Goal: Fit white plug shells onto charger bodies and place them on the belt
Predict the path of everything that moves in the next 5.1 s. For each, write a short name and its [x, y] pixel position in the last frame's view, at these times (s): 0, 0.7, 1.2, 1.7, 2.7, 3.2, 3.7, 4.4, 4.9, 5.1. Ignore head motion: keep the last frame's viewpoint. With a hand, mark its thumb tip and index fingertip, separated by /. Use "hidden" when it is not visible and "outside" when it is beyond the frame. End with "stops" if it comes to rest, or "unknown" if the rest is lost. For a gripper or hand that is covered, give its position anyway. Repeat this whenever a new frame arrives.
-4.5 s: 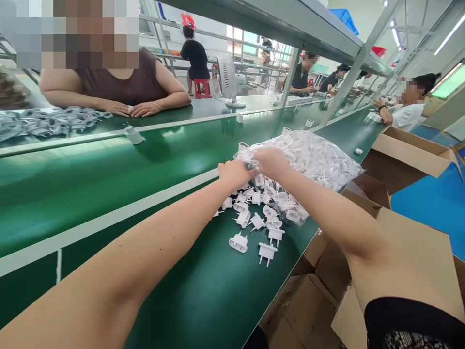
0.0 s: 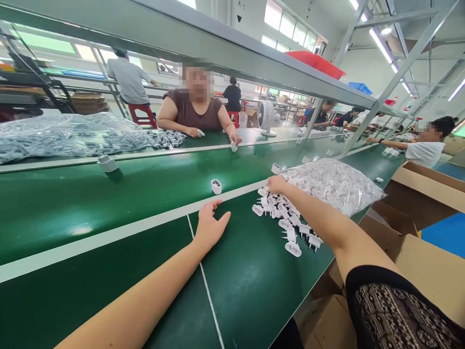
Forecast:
white charger body: [216, 186] [208, 192] [205, 245] [204, 238] [199, 244] [199, 247] [208, 245] [152, 193] [137, 201] [137, 201]
white two-pin plug shell: [267, 183] [259, 197] [216, 225] [218, 225] [205, 238] [207, 241] [210, 241] [149, 188] [131, 194] [131, 194]
white charger body: [276, 169] [276, 169] [276, 169] [276, 169] [276, 169] [276, 169] [276, 169] [276, 169] [210, 187] [219, 208]
white two-pin plug shell: hidden hidden hidden hidden hidden hidden hidden [252, 213] [242, 212] [239, 215]
left hand: [227, 211]/[222, 202] [212, 195]/[209, 187] [221, 248]/[220, 233] [219, 250]/[219, 238] [220, 249]/[221, 244] [220, 247]/[221, 245] [222, 247]/[222, 243] [165, 186]/[134, 186] [208, 187]/[202, 182] [220, 211]/[215, 200]
right hand: [264, 187]/[266, 184] [244, 202]/[251, 193] [223, 233]/[222, 212] [227, 231]/[223, 221] [223, 236]/[218, 239] [226, 239]/[216, 241] [220, 241]/[213, 236] [265, 219]/[254, 215] [240, 225]/[238, 209] [236, 236]/[235, 210]

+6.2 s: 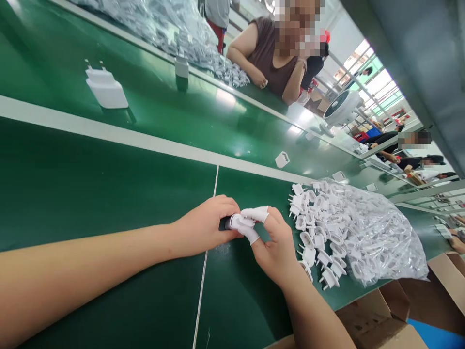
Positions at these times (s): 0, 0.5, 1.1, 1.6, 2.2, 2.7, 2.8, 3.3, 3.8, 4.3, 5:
white charger body: [232, 223] [228, 221] [244, 224] [206, 126] [163, 110] stops
white two-pin plug shell: [240, 222] [233, 221] [252, 222] [205, 118] [158, 95] stops
white charger body: [282, 160] [282, 160] [282, 160] [282, 160] [247, 142] [250, 220] [246, 219] [236, 218] [233, 217] [236, 218] [219, 139]
white two-pin plug shell: hidden hidden hidden [296, 206] [294, 206] [274, 211] [267, 212] [244, 216] [239, 216] [243, 216] [220, 133]
left hand: [244, 231]/[242, 226] [244, 231]/[242, 225] [247, 231]/[245, 222] [215, 128]/[199, 126] [249, 146]/[241, 137] [251, 229]/[254, 200] [250, 231]/[248, 206] [248, 227]/[241, 221] [247, 226]/[240, 220] [248, 226]/[240, 221] [224, 145]/[219, 137]
right hand: [247, 223]/[243, 214] [247, 220]/[241, 215] [252, 219]/[258, 195] [295, 221]/[285, 211] [289, 202]/[289, 193] [272, 209]/[272, 199] [264, 211]/[266, 202] [252, 216]/[246, 212] [250, 216]/[247, 212] [254, 216]/[247, 213] [285, 216]/[277, 205]

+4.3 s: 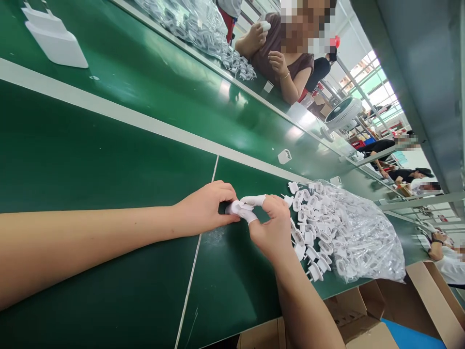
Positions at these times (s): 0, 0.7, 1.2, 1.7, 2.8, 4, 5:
white charger body: [231, 208] [221, 130] [198, 111] [198, 111] [198, 111] [198, 111] hidden
white two-pin plug shell: [238, 207] [222, 124] [199, 101] [199, 101] [199, 101] [199, 101] hidden
white charger body: [284, 156] [284, 156] [284, 156] [276, 162] [236, 213] [236, 221] hidden
white two-pin plug shell: hidden [286, 205] [281, 199] [279, 199] [242, 212] [243, 215] hidden
left hand: [243, 217]/[235, 213] [226, 137]/[221, 129] [254, 148]/[245, 118] [259, 165]/[256, 161] [243, 224]/[237, 216] [245, 222]/[239, 216] unknown
right hand: [249, 209]/[243, 205] [278, 212]/[272, 202] [274, 211]/[265, 193] [278, 197]/[277, 189] [252, 213]/[244, 207] [252, 214]/[246, 210] [272, 189]/[285, 187]

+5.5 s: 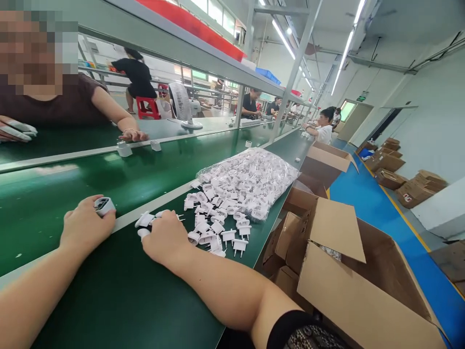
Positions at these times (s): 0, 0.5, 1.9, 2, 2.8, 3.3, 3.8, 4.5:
white charger body: [104, 207] [63, 300] [93, 323] [91, 325] [96, 323] [93, 325] [84, 331] [72, 333]
white two-pin plug shell: [145, 220] [130, 235] outside outside outside outside outside outside
left hand: [122, 205]/[108, 195] [86, 294]/[85, 279] outside/[75, 327] outside/[76, 329] outside/[72, 332] [60, 348]/[73, 331] outside/[69, 339] outside/[31, 341]
right hand: [143, 233]/[149, 230] [142, 243]/[124, 236] [59, 334]/outside [57, 338]/outside [47, 338]/outside [77, 324]/outside [92, 318]/[56, 346] outside

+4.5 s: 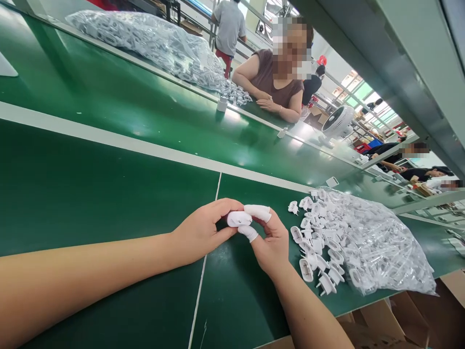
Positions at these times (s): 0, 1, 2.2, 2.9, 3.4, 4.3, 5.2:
white charger body: [237, 221] [233, 235] [235, 229] [235, 227] [237, 223] [238, 228] [204, 132]
white two-pin plug shell: [240, 218] [233, 231] [237, 225] [236, 221] [237, 218] [233, 223] [204, 126]
left hand: [238, 225]/[245, 215] [228, 212]/[247, 226] [235, 204]/[248, 222] [233, 207]/[245, 223] [232, 206]/[246, 217] [256, 232]/[245, 221] [221, 137]/[208, 138]
right hand: [242, 224]/[246, 209] [243, 237]/[245, 226] [237, 236]/[243, 221] [237, 237]/[253, 213] [241, 234]/[258, 212] [241, 230]/[254, 200] [280, 217]/[274, 202]

